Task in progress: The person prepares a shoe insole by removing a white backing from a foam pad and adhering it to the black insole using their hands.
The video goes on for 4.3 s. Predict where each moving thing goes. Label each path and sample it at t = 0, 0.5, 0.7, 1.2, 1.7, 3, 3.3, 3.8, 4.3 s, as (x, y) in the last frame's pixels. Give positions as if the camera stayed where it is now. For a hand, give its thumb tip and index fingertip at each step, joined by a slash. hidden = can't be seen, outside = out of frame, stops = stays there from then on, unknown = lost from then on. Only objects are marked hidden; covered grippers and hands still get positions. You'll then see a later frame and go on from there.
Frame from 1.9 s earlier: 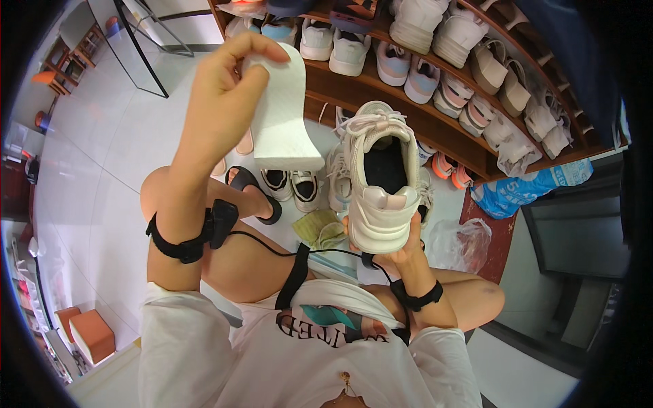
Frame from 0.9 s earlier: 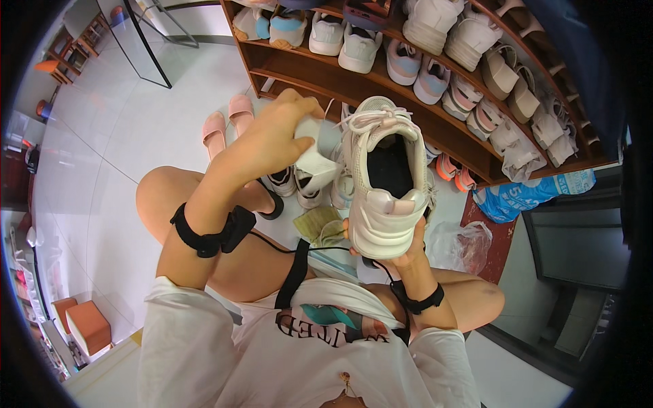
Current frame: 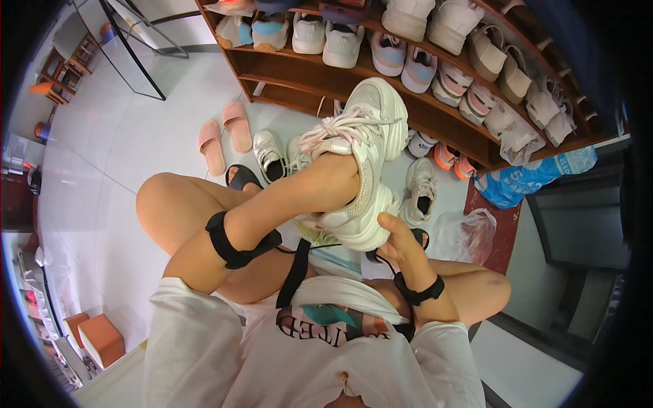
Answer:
white chunky sneaker: (365, 163) (386, 154) (346, 157) (318, 146) (314, 154) (328, 163) (331, 163) (329, 173) (329, 176)
white insole-shaped backing sheet: (319, 188) (322, 208) (322, 208) (322, 208) (322, 208) (398, 184) (389, 181) (420, 175) (392, 182)
black insole: (378, 153) (377, 151) (334, 142) (308, 148) (309, 148) (328, 155) (334, 163) (330, 166) (329, 164)
left hand: (361, 178)/(366, 170) (362, 115)/(353, 79) (332, 121)/(332, 102) (300, 121)/(303, 106) (304, 124)/(301, 113) (319, 129)/(311, 113) (328, 137)/(321, 118) (325, 151)/(320, 137) (323, 152)/(316, 142)
right hand: (380, 215)/(356, 194) (415, 189)/(384, 178) (368, 181)/(342, 181) (387, 183)/(401, 191) (386, 198)/(393, 199) (407, 172)/(411, 155) (397, 165)/(412, 141) (428, 162)/(444, 146) (402, 187)/(398, 183)

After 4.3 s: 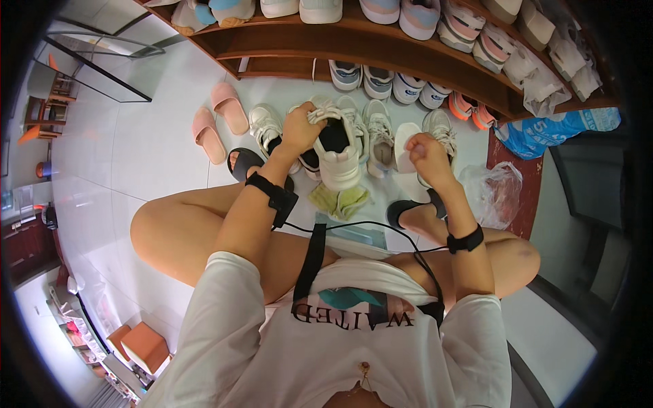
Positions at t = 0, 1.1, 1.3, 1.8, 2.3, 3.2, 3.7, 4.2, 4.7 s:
white chunky sneaker: (336, 149) (349, 138) (348, 137) (348, 145) (343, 132) (312, 117) (343, 138) (345, 99) (345, 99)
white insole-shaped backing sheet: (407, 147) (394, 144) stops
black insole: (334, 136) hidden hidden (363, 146) (359, 152) (400, 159) (405, 137) (360, 123) (388, 147)
white foam forefoot pad: hidden hidden hidden hidden hidden (376, 122) (389, 91) (349, 77) (393, 97)
left hand: (325, 124)/(316, 114) (352, 144)/(346, 126) (353, 141)/(347, 124) (345, 141)/(321, 124) (328, 147)/(340, 149) (297, 127)/(318, 130) (327, 147)/(332, 161) (334, 108)/(335, 96) (364, 126)/(364, 117)
right hand: (419, 153)/(413, 148) (357, 162)/(356, 158) (355, 153)/(358, 150) (357, 153)/(369, 148) (350, 144)/(351, 132) (410, 191)/(400, 171) (406, 169)/(401, 142) (366, 166)/(362, 136) (435, 124)/(444, 101)

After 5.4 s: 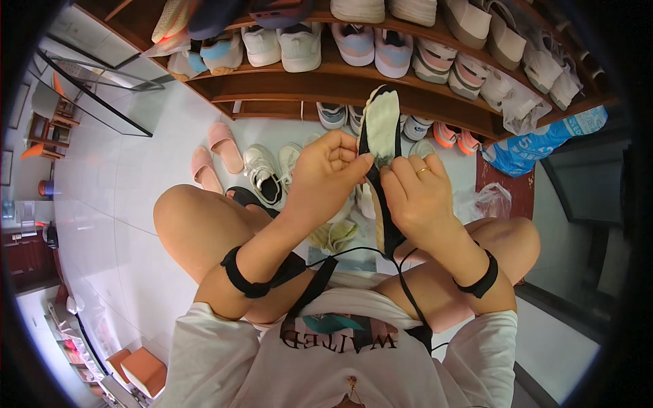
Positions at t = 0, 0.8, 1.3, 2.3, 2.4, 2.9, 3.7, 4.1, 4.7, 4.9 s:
black insole: (383, 175) (376, 205) (372, 201) (372, 202) (371, 202) (370, 199) (366, 199) (365, 199) (360, 181) (363, 181)
white foam forefoot pad: (382, 124) (409, 138) (414, 138) (414, 141) (414, 141) (409, 139) (407, 147) (408, 150) (396, 131) (394, 135)
left hand: (371, 158)/(367, 152) (377, 179)/(386, 163) (389, 180)/(385, 169) (384, 186)/(390, 170) (382, 186)/(388, 169) (380, 182)/(385, 165) (378, 182)/(387, 169) (377, 183)/(385, 170) (356, 171)/(363, 153) (362, 172)/(364, 156)
right hand: (390, 188)/(392, 181) (404, 176)/(407, 172) (402, 178)/(406, 177) (402, 176)/(402, 172) (401, 176)/(402, 173) (391, 174)/(398, 172) (400, 169)/(406, 173) (414, 160)/(415, 166) (447, 144)/(450, 153) (433, 148)/(433, 161)

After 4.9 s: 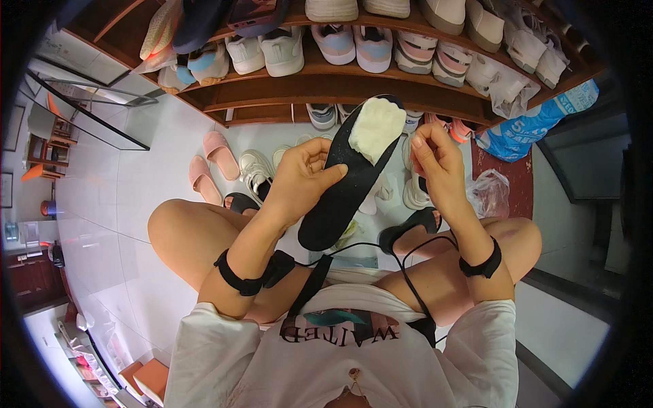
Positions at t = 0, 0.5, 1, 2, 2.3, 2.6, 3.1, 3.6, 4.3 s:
black insole: (349, 176) (358, 182) (371, 199) (364, 205) (364, 206) (362, 205) (353, 216) (349, 196) (371, 194)
white foam forefoot pad: (375, 129) (387, 139) (392, 148) (385, 148) (385, 150) (381, 153) (376, 168) (358, 147) (367, 140)
left hand: (347, 168)/(348, 152) (355, 177)/(359, 159) (369, 171)/(377, 151) (361, 164)/(362, 161) (363, 166)/(365, 162) (358, 165)/(363, 147) (372, 163)/(376, 159) (350, 143)/(356, 143) (361, 149)/(366, 131)
right hand: (416, 137)/(418, 150) (404, 148)/(416, 151) (394, 169)/(404, 164) (386, 177)/(390, 167) (390, 172)/(394, 169) (406, 166)/(408, 164) (391, 186)/(387, 171) (386, 187)/(389, 167) (398, 154)/(384, 155)

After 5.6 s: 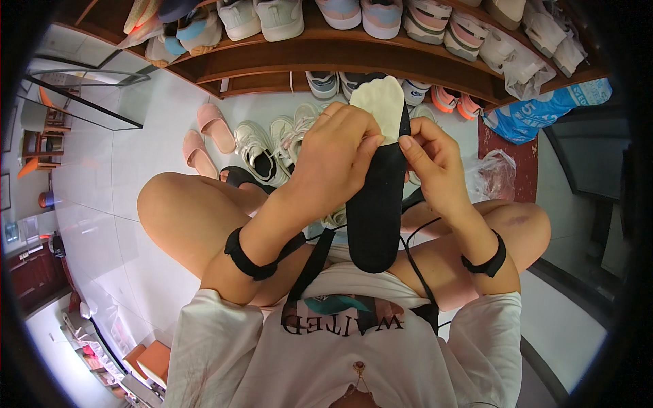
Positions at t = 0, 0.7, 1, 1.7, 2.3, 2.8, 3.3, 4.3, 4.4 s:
black insole: (377, 175) (383, 178) (382, 179) (381, 182) (382, 184) (389, 186) (400, 191) (389, 186) (389, 186)
white foam forefoot pad: (379, 108) (377, 118) (378, 118) (374, 115) (372, 115) (377, 115) (386, 132) (366, 115) (366, 115)
left hand: (372, 139)/(370, 134) (386, 147)/(380, 132) (379, 158)/(378, 137) (380, 149)/(378, 142) (383, 157)/(376, 148) (382, 143)/(373, 144) (381, 138)/(375, 150) (377, 161)/(386, 151) (378, 162)/(386, 151)
right hand: (401, 137)/(397, 140) (405, 135)/(402, 147) (405, 133)/(402, 145) (402, 137)/(402, 149) (401, 139)/(399, 152) (399, 152)/(399, 153) (412, 159)/(404, 154) (397, 156)/(396, 156) (397, 157)/(396, 157)

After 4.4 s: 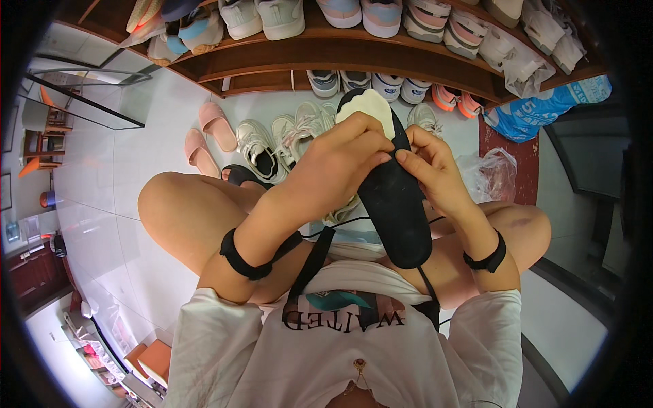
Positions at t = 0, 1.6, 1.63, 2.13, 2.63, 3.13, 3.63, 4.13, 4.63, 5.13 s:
white foam forefoot pad: (366, 111) (373, 127) (374, 127) (372, 116) (371, 131) (383, 132) (394, 131) (396, 129) (390, 124) (385, 117)
left hand: (378, 157)/(386, 147) (372, 152)/(369, 158) (373, 151)/(370, 159) (375, 159)/(367, 158) (358, 124)/(358, 116) (373, 164)/(382, 142) (381, 170)/(392, 146) (377, 152)/(376, 145) (371, 149)/(371, 144) (370, 141)/(369, 136)
right hand: (398, 153)/(396, 153) (402, 150)/(395, 159) (403, 150)/(396, 158) (405, 150)/(402, 161) (400, 150)/(396, 161) (398, 152)/(383, 138) (387, 156)/(384, 136) (408, 135)/(429, 113) (398, 161)/(394, 139) (394, 163)/(392, 138)

